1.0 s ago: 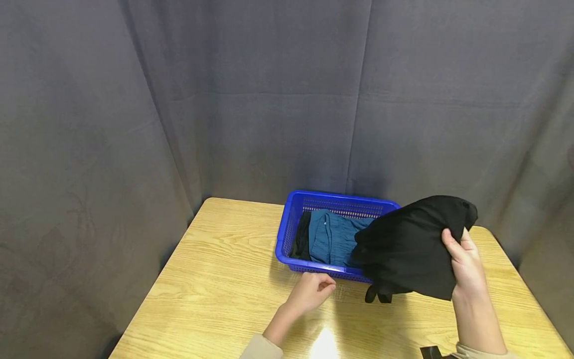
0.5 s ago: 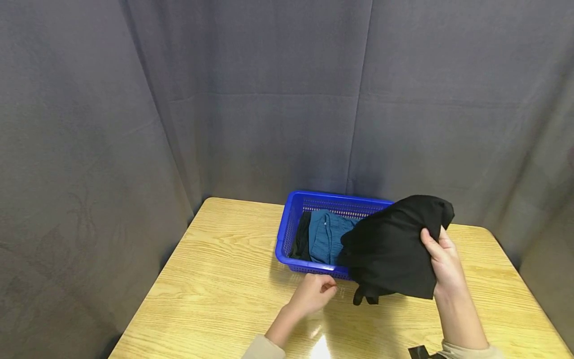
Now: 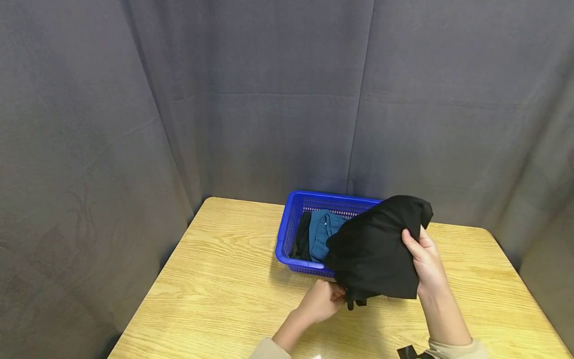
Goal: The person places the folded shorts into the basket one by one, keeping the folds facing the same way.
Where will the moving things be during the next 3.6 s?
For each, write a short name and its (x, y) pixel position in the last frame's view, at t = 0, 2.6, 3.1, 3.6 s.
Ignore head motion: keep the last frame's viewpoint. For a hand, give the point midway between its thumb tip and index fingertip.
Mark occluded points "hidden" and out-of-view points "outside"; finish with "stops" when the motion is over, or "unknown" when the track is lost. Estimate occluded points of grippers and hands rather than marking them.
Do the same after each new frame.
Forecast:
folded black shorts: (378, 249) (361, 254) (366, 250) hidden
right hand: (397, 223) (401, 235) (411, 238) unknown

